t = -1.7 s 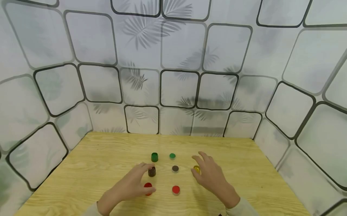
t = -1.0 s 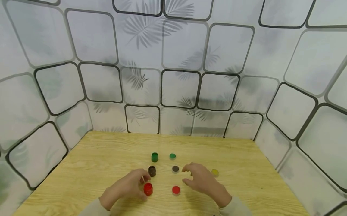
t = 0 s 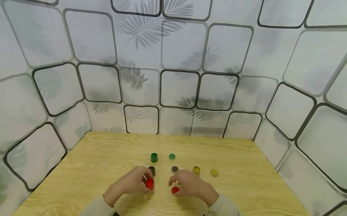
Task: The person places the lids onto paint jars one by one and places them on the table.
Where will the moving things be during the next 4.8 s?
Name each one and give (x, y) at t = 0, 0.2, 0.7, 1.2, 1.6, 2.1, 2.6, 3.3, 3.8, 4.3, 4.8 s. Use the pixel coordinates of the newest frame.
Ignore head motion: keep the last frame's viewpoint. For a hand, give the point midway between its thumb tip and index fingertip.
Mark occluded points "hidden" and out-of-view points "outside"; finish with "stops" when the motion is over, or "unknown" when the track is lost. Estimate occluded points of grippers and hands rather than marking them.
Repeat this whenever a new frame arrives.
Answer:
red paint jar: (150, 184) (152, 182) (154, 180) (160, 179) (163, 179) (165, 176) (165, 177) (164, 181) stops
red jar lid: (175, 190) (175, 190) (176, 190) (176, 178) (176, 176) (178, 172) (174, 173) (170, 178) stops
left hand: (153, 187) (155, 185) (157, 184) (162, 183) (166, 181) (168, 179) (170, 180) (169, 185) stops
right hand: (171, 191) (170, 193) (173, 193) (173, 181) (172, 179) (173, 176) (170, 178) (167, 182) (166, 182) (165, 179) (168, 184)

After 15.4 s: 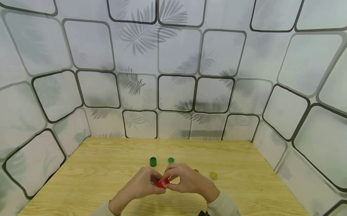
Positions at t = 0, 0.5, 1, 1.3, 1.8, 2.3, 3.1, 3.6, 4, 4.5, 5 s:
red paint jar: (160, 185) (160, 184) (160, 183) (160, 183) (160, 183) (160, 183) (159, 183) (159, 182) (154, 176) (140, 168) (132, 171)
red jar lid: (165, 182) (165, 181) (164, 181) (166, 181) (165, 181) (166, 181) (165, 181) (165, 180) (158, 175) (142, 166) (133, 168)
left hand: (166, 187) (166, 187) (165, 186) (166, 185) (166, 185) (166, 186) (166, 185) (166, 184) (159, 178) (144, 171) (134, 174)
right hand: (164, 185) (163, 183) (163, 183) (164, 185) (164, 184) (164, 184) (163, 184) (163, 183) (163, 175) stops

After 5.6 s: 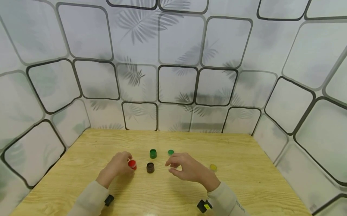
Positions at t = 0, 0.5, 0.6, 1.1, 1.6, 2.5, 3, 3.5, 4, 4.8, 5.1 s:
dark brown paint jar: (150, 167) (150, 167) (150, 167) (151, 168) (150, 168) (160, 175) (162, 172) (163, 172) (164, 174) stops
dark brown jar lid: hidden hidden hidden (174, 166) (174, 165) (175, 169) (179, 170) (178, 164) (175, 169) (170, 173) (169, 173)
left hand: (134, 166) (148, 168) (148, 168) (150, 169) (151, 169) (162, 177) (164, 175) (165, 174) (166, 177) stops
right hand: (167, 169) (168, 171) (168, 172) (170, 170) (173, 167) (173, 171) (175, 172) (174, 167) (171, 173) (168, 176) (167, 175)

